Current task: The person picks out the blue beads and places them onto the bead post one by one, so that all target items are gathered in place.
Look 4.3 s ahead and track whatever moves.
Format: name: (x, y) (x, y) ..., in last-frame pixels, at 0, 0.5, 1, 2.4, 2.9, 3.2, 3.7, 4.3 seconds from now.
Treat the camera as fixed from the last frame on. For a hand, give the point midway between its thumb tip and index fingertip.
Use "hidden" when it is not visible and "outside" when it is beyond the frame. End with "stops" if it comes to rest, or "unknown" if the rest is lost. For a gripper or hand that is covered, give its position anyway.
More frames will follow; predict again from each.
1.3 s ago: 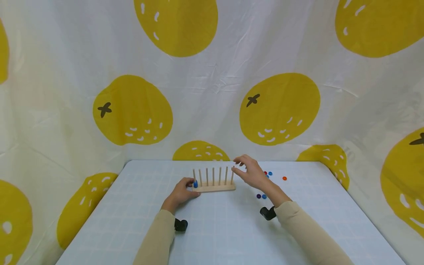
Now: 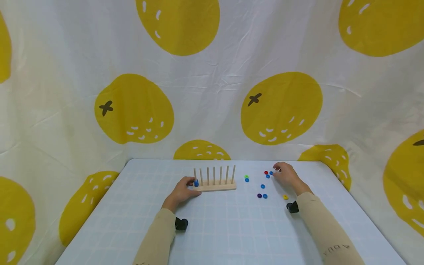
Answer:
blue bead: (271, 173) (271, 174) (271, 175) (256, 170) (245, 173) (238, 173) (223, 172) (202, 170)
right hand: (274, 172) (272, 177) (272, 178) (256, 174) (244, 176) (237, 176) (222, 174) (200, 172)

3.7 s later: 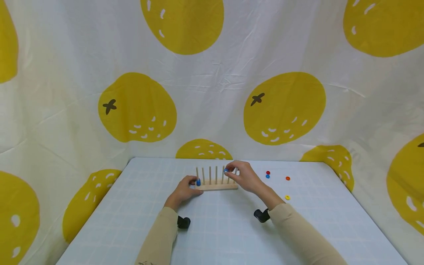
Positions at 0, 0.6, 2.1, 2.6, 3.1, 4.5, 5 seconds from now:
blue bead: (226, 172) (204, 169) (197, 171) (198, 180) stops
right hand: (224, 174) (203, 172) (195, 173) (198, 173) (206, 174) (262, 170) (273, 176)

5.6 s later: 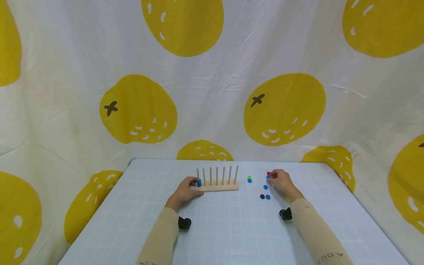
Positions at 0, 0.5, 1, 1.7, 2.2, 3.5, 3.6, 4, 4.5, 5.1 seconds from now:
blue bead: (268, 177) (267, 178) (266, 179) (263, 172) (254, 171) (233, 171) (230, 171) (220, 171) (209, 169) (200, 167)
right hand: (270, 180) (268, 181) (268, 181) (263, 175) (254, 174) (230, 175) (228, 175) (218, 174) (207, 172) (199, 169)

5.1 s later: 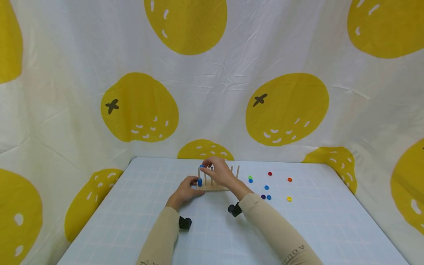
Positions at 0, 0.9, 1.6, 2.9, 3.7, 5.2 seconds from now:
blue bead: (201, 166) (198, 168) (198, 170) (199, 178) stops
right hand: (200, 169) (197, 171) (197, 172) (212, 170) (256, 176) (267, 190)

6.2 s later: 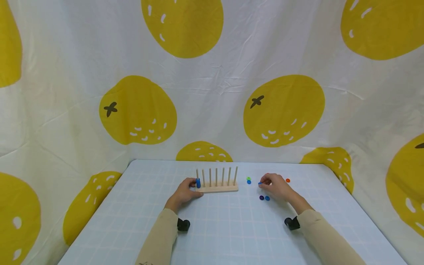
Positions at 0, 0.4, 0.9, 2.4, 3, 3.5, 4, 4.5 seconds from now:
blue bead: (260, 184) (252, 181) (242, 179) (213, 173) (201, 169) (198, 167) (197, 170) (197, 173)
right hand: (260, 187) (251, 183) (242, 182) (210, 176) (200, 171) (196, 170) (195, 172) (195, 175)

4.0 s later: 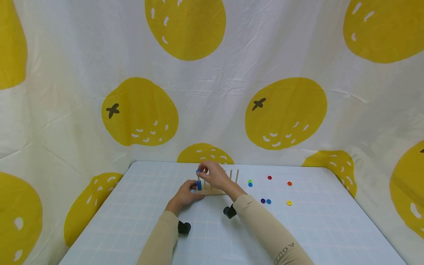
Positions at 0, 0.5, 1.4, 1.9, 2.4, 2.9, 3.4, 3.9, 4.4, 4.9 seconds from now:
right hand: (196, 174) (196, 177) (199, 175) (209, 172) (231, 175) (254, 183) (266, 194) (270, 204) stops

